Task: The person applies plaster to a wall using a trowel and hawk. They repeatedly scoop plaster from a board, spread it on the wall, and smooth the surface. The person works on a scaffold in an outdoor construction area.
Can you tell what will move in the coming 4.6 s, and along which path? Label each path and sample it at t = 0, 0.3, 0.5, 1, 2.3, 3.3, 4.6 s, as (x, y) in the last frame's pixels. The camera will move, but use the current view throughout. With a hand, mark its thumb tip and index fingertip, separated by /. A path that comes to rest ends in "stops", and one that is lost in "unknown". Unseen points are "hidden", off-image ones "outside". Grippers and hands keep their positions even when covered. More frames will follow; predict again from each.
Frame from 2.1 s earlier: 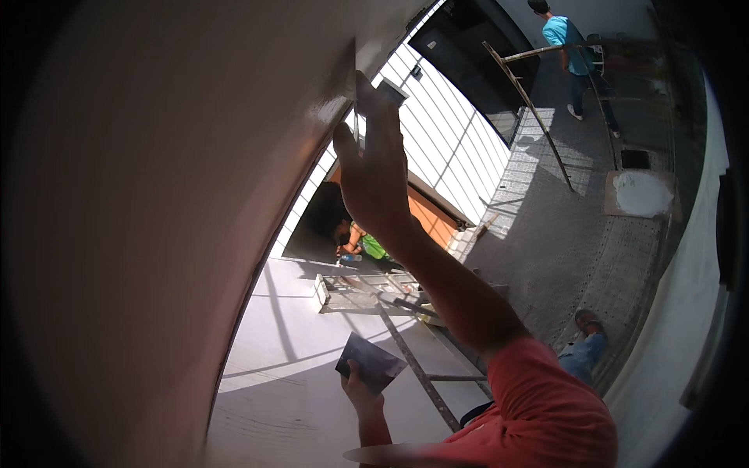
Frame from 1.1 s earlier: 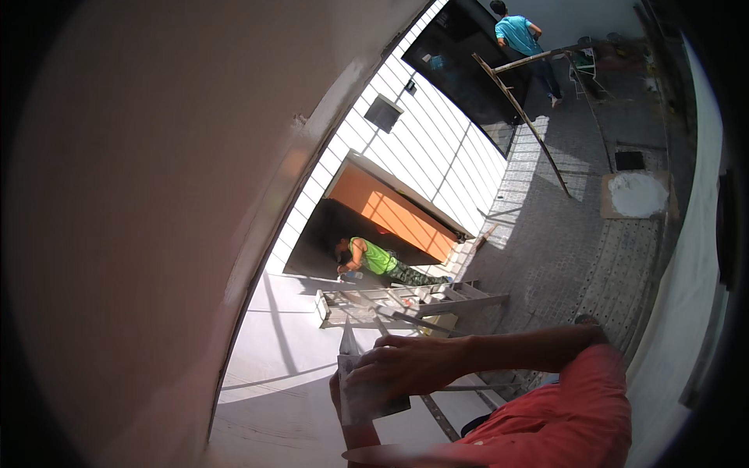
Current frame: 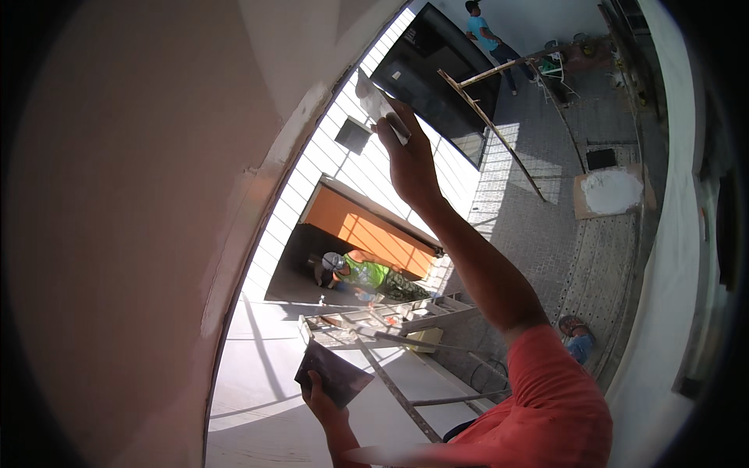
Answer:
wide steel plastering blade (hawk): (334, 374) (335, 381) (337, 380) (333, 398) (317, 338) (334, 374) (345, 384)
steel plastering scraper (trowel): (379, 105) (349, 81) (335, 81) (246, 227) (368, 325) (330, 90) (287, 154)
left hand: (309, 371)/(309, 364) (313, 377)/(314, 371) (316, 376)/(318, 370) (312, 395)/(312, 389) (302, 342)/(297, 331) (312, 373)/(312, 367) (326, 382)/(325, 377)
right hand: (380, 126)/(377, 105) (345, 99)/(347, 81) (332, 104)/(334, 70) (245, 250)/(244, 195) (379, 330)/(362, 337) (317, 113)/(328, 73) (273, 172)/(284, 122)

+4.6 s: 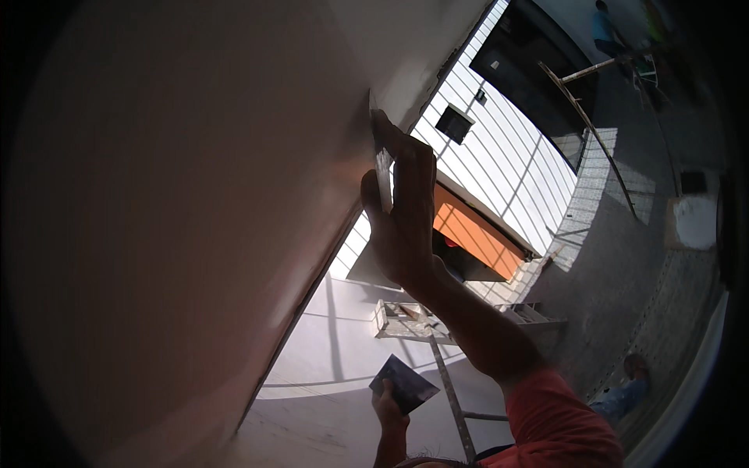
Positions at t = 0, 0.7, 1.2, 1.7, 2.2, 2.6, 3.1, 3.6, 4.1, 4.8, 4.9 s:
wide steel plastering blade (hawk): (404, 385) (377, 394) (396, 363) (433, 319) (442, 343) (434, 354) (434, 367) (420, 362) (402, 356) (412, 377) (410, 382)
steel plastering scraper (trowel): (380, 152) (256, 383) (466, 313) (483, 296) (472, 73) (452, 62) (413, 100) (380, 317) (469, 275) (454, 59) (446, 71)
left hand: (386, 379)/(387, 374) (388, 413)/(376, 404) (371, 353)/(386, 342) (429, 326)/(428, 314) (437, 349)/(437, 339) (433, 357)/(431, 351) (432, 370)/(431, 364) (425, 369)/(420, 358) (384, 345)/(402, 347) (399, 372)/(411, 369) (397, 375)/(410, 371)
right hand: (363, 171)/(376, 115) (264, 386)/(246, 361) (475, 332)/(446, 327) (490, 288)/(481, 288) (470, 101)/(470, 77) (452, 89)/(449, 60) (402, 132)/(416, 85) (384, 346)/(371, 298) (479, 286)/(454, 268) (447, 88)/(449, 57) (436, 103)/(442, 65)

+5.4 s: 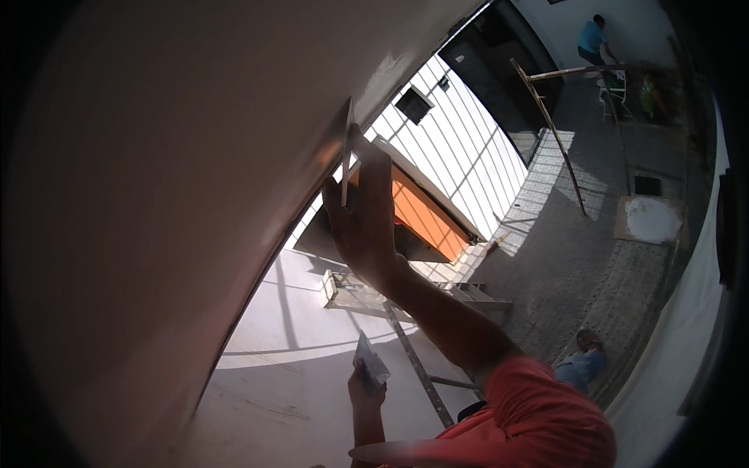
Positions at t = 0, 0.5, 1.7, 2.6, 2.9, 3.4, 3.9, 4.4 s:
wide steel plastering blade (hawk): (370, 360) (358, 369) (536, 257) (548, 240) (562, 240) (574, 208) (602, 193) (603, 178)
steel plastering scraper (trowel): (348, 150) (240, 332) hidden (644, 283) (660, 286) (667, 248) (664, 217) (654, 194)
left hand: (356, 360)/(367, 354) (359, 390)/(364, 382) (535, 259)/(536, 261) (545, 232)/(546, 240) (556, 233)/(561, 238) (577, 217)/(573, 204) (597, 188)/(601, 191) (599, 177)/(603, 175)
right hand: (331, 186)/(356, 127) (249, 344)/(247, 299) (635, 303)/(638, 299) (642, 289)/(646, 285) (659, 282)/(659, 286) (666, 246)/(669, 248) (664, 218)/(664, 218) (655, 198)/(653, 196)

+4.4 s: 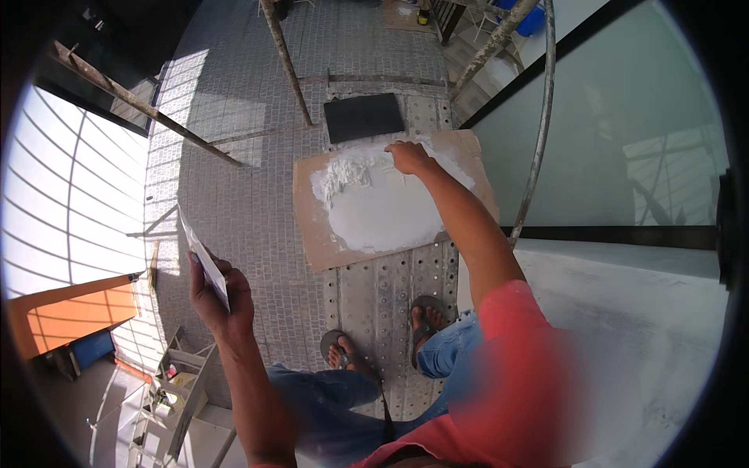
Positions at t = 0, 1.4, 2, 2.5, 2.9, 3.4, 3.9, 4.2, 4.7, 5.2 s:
wide steel plastering blade (hawk): (205, 257) (214, 262) (215, 261) (203, 279) (204, 290) (224, 301) (246, 271) (236, 265) (247, 253) (256, 254)
steel plastering scraper (trowel): (392, 149) (385, 160) (389, 176) (398, 200) (402, 218) (395, 227) (390, 233) (382, 227) stops
left hand: (192, 262)/(200, 248) (194, 260)/(206, 247) (193, 259)/(201, 245) (191, 280)/(195, 251) (187, 295)/(191, 262) (187, 299)/(186, 279) (201, 267)/(211, 244) (199, 261)/(204, 242) (210, 250)/(218, 229) (217, 252)/(223, 229)
right hand: (399, 159)/(389, 153) (392, 165)/(383, 164) (401, 179)/(387, 178) (407, 204)/(394, 202) (412, 220)/(400, 219) (405, 232)/(389, 222) (402, 237)/(387, 235) (393, 231)/(381, 233) (382, 228)/(379, 231) (383, 229)/(378, 231)

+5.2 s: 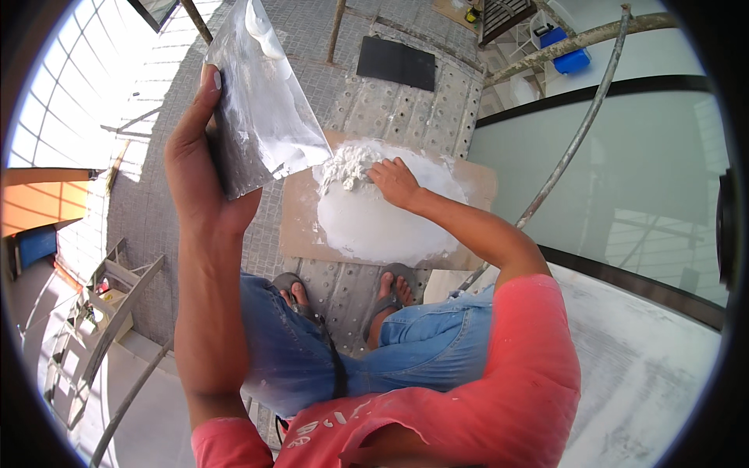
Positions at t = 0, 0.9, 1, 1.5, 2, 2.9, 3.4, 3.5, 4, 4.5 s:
wide steel plastering blade (hawk): (263, 108) (257, 111) (256, 108) (254, 101) (240, 108) (226, 113) (235, 120) (243, 115) (252, 114) (243, 115)
steel plastering scraper (trowel): (376, 174) (364, 170) (363, 170) (362, 180) (358, 186) (360, 166) (370, 166) (368, 184) (371, 178) (364, 176)
left hand: (216, 78)/(237, 62) (206, 87)/(237, 72) (205, 85)/(239, 74) (205, 79)/(240, 68) (201, 83)/(238, 65) (183, 90)/(224, 72) (187, 93)/(218, 74) (187, 92)/(218, 74) (199, 90)/(226, 75) (190, 96)/(217, 76)
right hand: (381, 178)/(375, 178) (374, 184)/(366, 183) (373, 182)/(364, 180) (368, 187)/(361, 183) (364, 194)/(357, 190) (366, 191)/(359, 188) (373, 185)/(365, 180) (378, 187)/(370, 183) (379, 178)/(369, 175) (373, 178)/(364, 175)

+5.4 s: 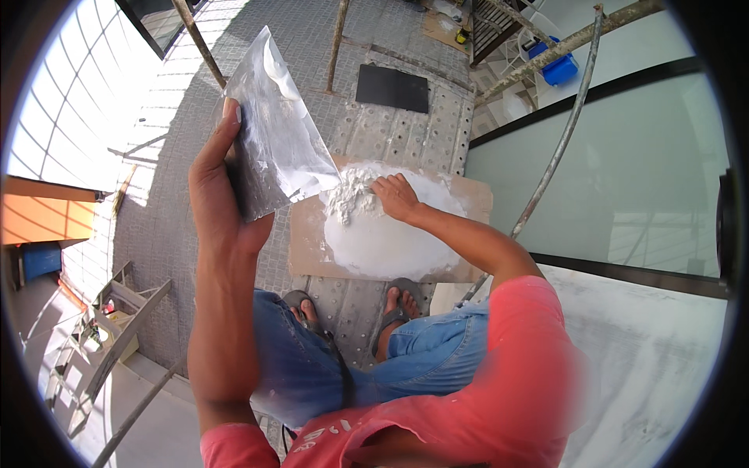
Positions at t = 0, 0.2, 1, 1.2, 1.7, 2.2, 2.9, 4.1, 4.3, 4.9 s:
wide steel plastering blade (hawk): (276, 135) (276, 133) (295, 126) (289, 131) (292, 138) (297, 141) (300, 140) (339, 159) (329, 163) (297, 140)
steel plastering scraper (trowel): (378, 186) (374, 187) (380, 182) (377, 190) (379, 186) (386, 181) (372, 199) (427, 173) (413, 160) (460, 105)
left hand: (234, 112)/(257, 102) (234, 109)/(258, 103) (252, 97)/(275, 105) (245, 100)/(276, 106) (244, 104)/(277, 109) (247, 108)/(281, 113) (255, 109)/(282, 116) (302, 126)/(325, 128) (283, 127)/(305, 121) (241, 123)/(272, 113)
right hand: (383, 201)/(375, 199) (381, 198)/(373, 197) (381, 195)/(373, 192) (380, 200)/(372, 197) (384, 197)/(375, 194) (386, 192)/(378, 189) (379, 208)/(371, 205) (411, 221)/(400, 246) (404, 201)/(389, 221) (467, 139)/(465, 90)

